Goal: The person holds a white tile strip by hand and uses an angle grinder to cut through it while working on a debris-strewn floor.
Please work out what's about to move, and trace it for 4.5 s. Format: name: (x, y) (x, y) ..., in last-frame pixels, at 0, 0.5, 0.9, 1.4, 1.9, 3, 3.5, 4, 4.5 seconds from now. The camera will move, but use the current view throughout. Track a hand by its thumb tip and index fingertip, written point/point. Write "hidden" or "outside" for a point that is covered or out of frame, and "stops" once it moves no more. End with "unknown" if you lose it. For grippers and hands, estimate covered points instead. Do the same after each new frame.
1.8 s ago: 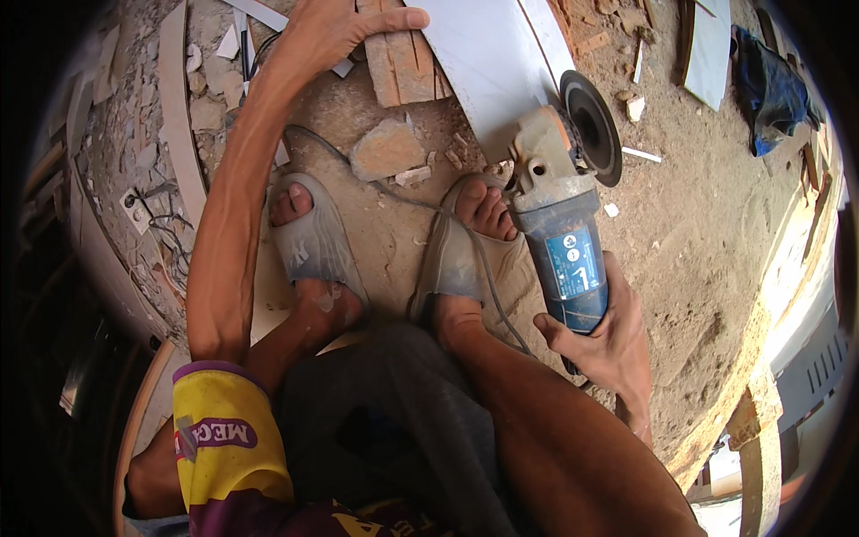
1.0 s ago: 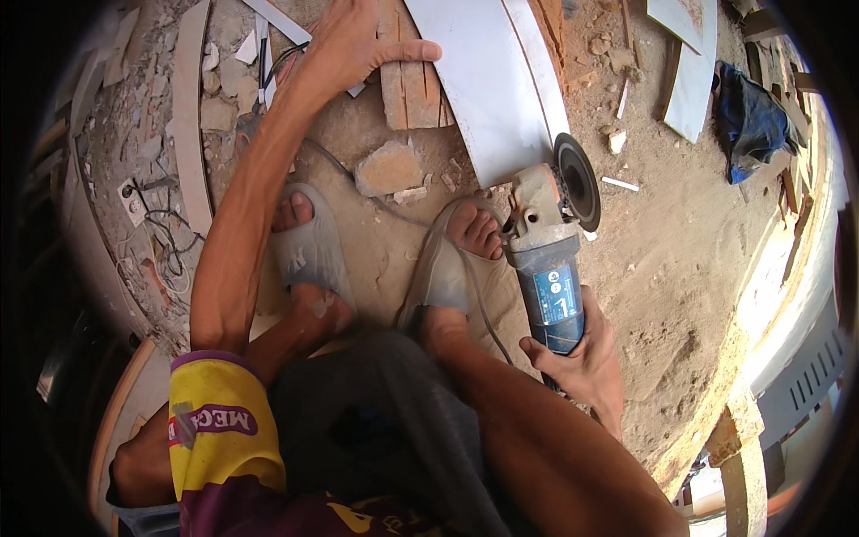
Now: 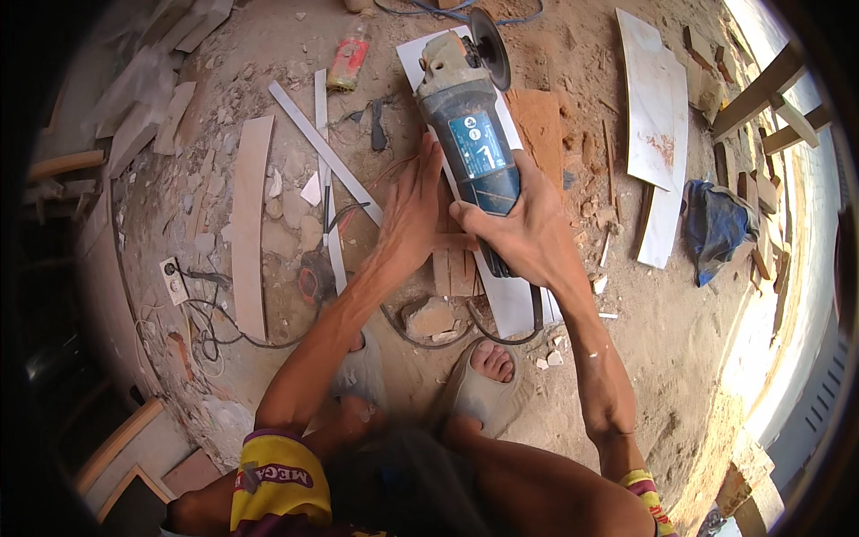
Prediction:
blue angle grinder: (467, 121) (435, 67) stops
left hand: (471, 246)/(433, 142) (478, 256)/(430, 149) (479, 257)/(433, 153) (480, 255)/(434, 152) (480, 256)/(434, 151) (476, 265)/(435, 149) stops
right hand: (463, 209)/(496, 172) (425, 123)/(459, 103) (422, 121)/(456, 105) (424, 118)/(456, 100) (424, 119)/(457, 101) (418, 111)/(450, 107) (424, 111)/(458, 123) (423, 117)/(454, 114) (423, 120)/(453, 117)

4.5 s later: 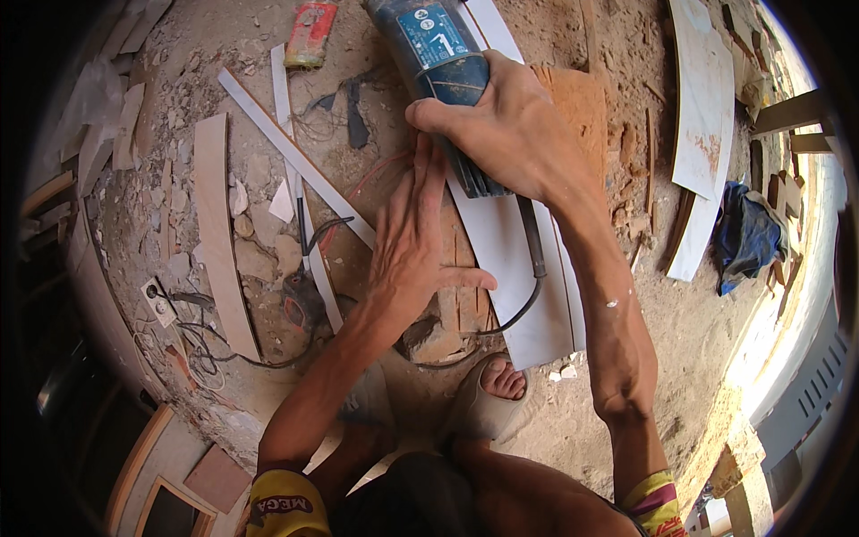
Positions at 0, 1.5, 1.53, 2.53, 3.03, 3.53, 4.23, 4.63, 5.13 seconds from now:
blue angle grinder: (431, 38) (445, 60) (445, 61) (453, 80) (454, 84) (457, 91) (461, 102) (462, 107) (465, 113)
right hand: (418, 119)/(461, 104) (430, 143)/(473, 119) (431, 143)/(473, 120) (445, 156)/(492, 165) (438, 171)/(481, 145) (444, 178)/(487, 149) (453, 187)/(493, 157) (457, 194)/(494, 160) (459, 199)/(495, 169)

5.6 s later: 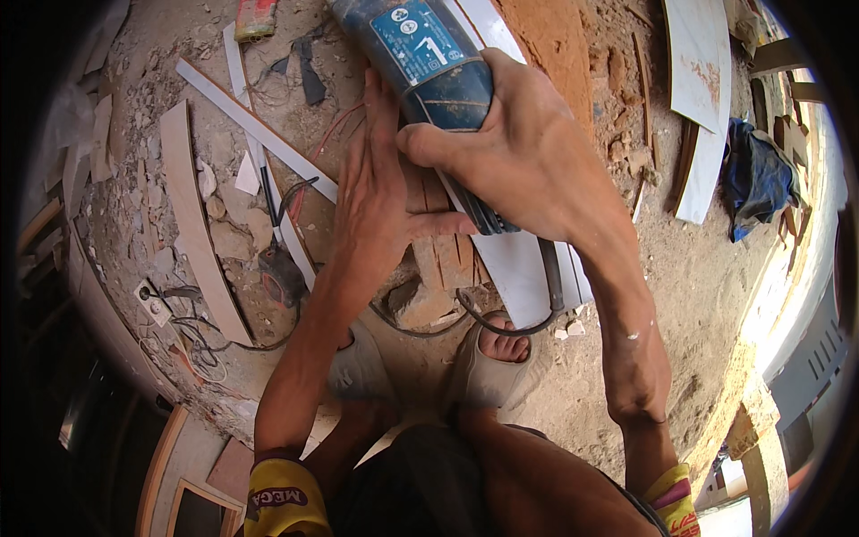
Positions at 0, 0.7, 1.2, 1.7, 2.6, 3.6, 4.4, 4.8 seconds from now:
blue angle grinder: (415, 46) (423, 57) (429, 65) (431, 74) (443, 93) (450, 108) (457, 122) (464, 131)
left hand: (452, 223)/(405, 124) (455, 219)/(395, 98) (464, 227)/(380, 83) (471, 227)/(376, 82) (462, 215)/(382, 82) (441, 181)/(380, 85) (451, 202)/(380, 90) (459, 213)/(366, 85)
right hand: (418, 139)/(464, 107) (423, 157)/(464, 119) (431, 167)/(469, 131) (436, 177)/(474, 136) (446, 198)/(487, 147) (455, 217)/(494, 166) (467, 233)/(501, 180) (469, 241)/(503, 193)

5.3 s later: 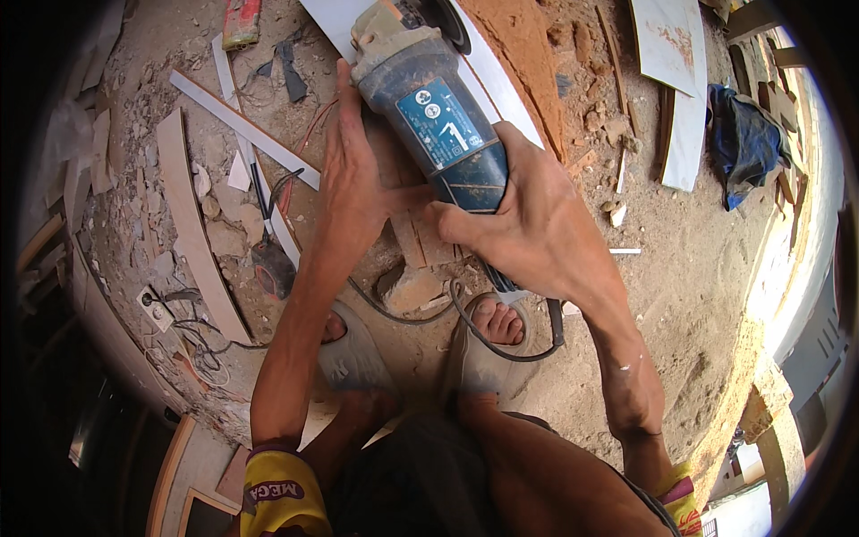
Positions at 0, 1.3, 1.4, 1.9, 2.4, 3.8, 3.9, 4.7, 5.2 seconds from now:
blue angle grinder: (432, 114) (449, 140) (450, 141) (455, 150) (463, 161) (477, 187) (477, 188) (488, 205) (492, 214)
left hand: (441, 194)/(338, 73) (442, 191)/(350, 67) (441, 190)/(350, 67) (439, 188)/(354, 64) (439, 188)/(354, 66) (435, 184)/(365, 62) (432, 183)/(364, 61) (424, 171)/(372, 61) (404, 169)/(370, 60)
right hand: (447, 217)/(478, 169) (463, 244)/(492, 191) (462, 247)/(491, 193) (466, 255)/(496, 198) (474, 262)/(504, 206) (486, 288)/(509, 234) (487, 291)/(510, 236) (501, 303)/(524, 248) (504, 311)/(527, 254)

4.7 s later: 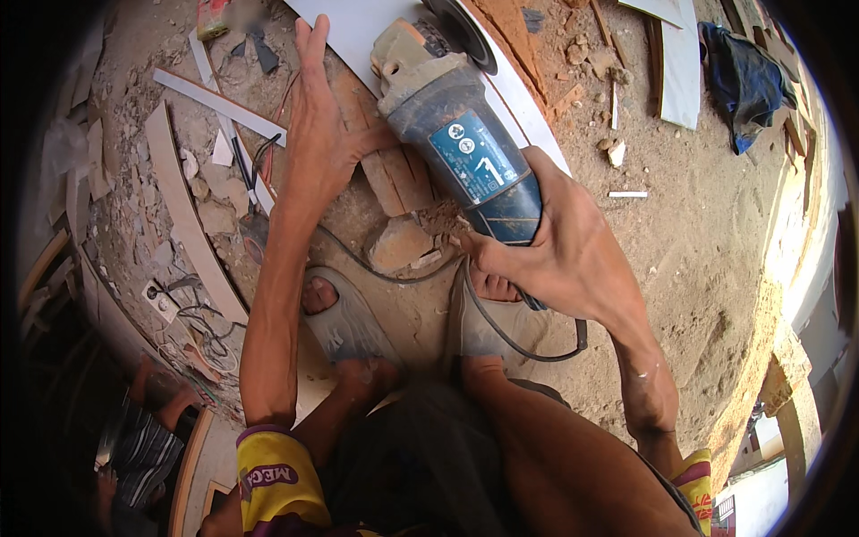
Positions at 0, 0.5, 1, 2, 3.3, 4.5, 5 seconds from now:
blue angle grinder: (462, 140) (466, 148) (474, 156) (487, 174) (500, 194) (512, 212) (518, 222)
left hand: (397, 119)/(326, 16) (376, 119)/(325, 16) (373, 119)/(323, 17) (373, 116)/(330, 14) (403, 126)/(321, 17) unknown
right hand: (484, 243)/(510, 186) (489, 253)/(514, 192) (493, 261)/(517, 196) (503, 278)/(526, 209) (511, 289)/(534, 230) (518, 303)/(541, 244) (521, 309)/(543, 252)

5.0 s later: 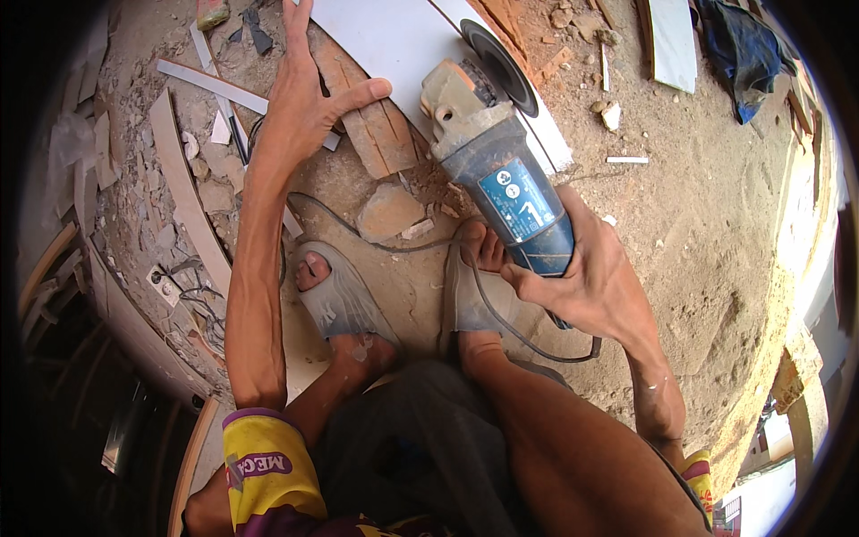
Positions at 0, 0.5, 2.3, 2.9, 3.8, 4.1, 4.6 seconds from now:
blue angle grinder: (505, 179) (509, 186) (521, 206) (523, 210) (526, 215) (526, 216) (531, 223)
right hand: (510, 269)/(535, 212) (519, 284)/(536, 222) (530, 300)/(547, 235) (532, 304)/(550, 239) (536, 308)/(554, 248) stops

